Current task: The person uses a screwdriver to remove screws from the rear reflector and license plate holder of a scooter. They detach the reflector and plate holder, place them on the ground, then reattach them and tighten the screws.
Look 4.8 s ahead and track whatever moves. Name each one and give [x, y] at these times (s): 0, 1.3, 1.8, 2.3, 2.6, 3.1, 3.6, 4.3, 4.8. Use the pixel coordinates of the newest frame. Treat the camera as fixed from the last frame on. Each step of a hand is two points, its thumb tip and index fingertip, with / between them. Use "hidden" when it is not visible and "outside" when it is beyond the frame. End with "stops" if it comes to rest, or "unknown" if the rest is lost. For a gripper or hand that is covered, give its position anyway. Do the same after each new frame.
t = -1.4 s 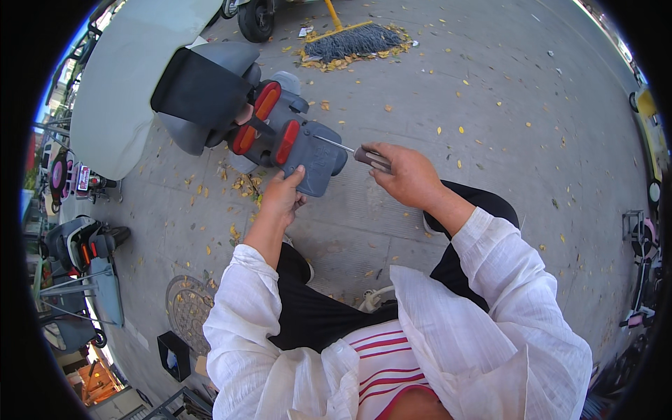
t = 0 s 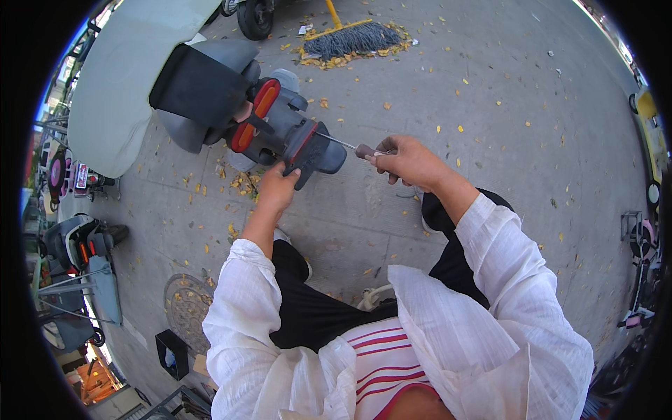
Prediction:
screwdriver with brown handle: [360, 150] [372, 135] [371, 129] [355, 134] [345, 136] [342, 134] [345, 134] [339, 136] [339, 136]
gray license plate holder with red reflector: [304, 152] [316, 123] [313, 122] [307, 138] [306, 145] [296, 145] stops
left hand: [298, 170]/[294, 165] [316, 152]/[319, 146] [317, 150]/[322, 145] [296, 152]/[294, 146] [288, 157]/[284, 158] [286, 159]/[278, 160] [279, 156]/[274, 158] stops
right hand: [377, 164]/[378, 155] [382, 139]/[383, 134] [381, 133]/[382, 128] [370, 139]/[373, 127] [368, 148]/[372, 133] [356, 145]/[365, 135] [357, 148]/[363, 138] [349, 146]/[360, 147] [346, 151]/[358, 146]

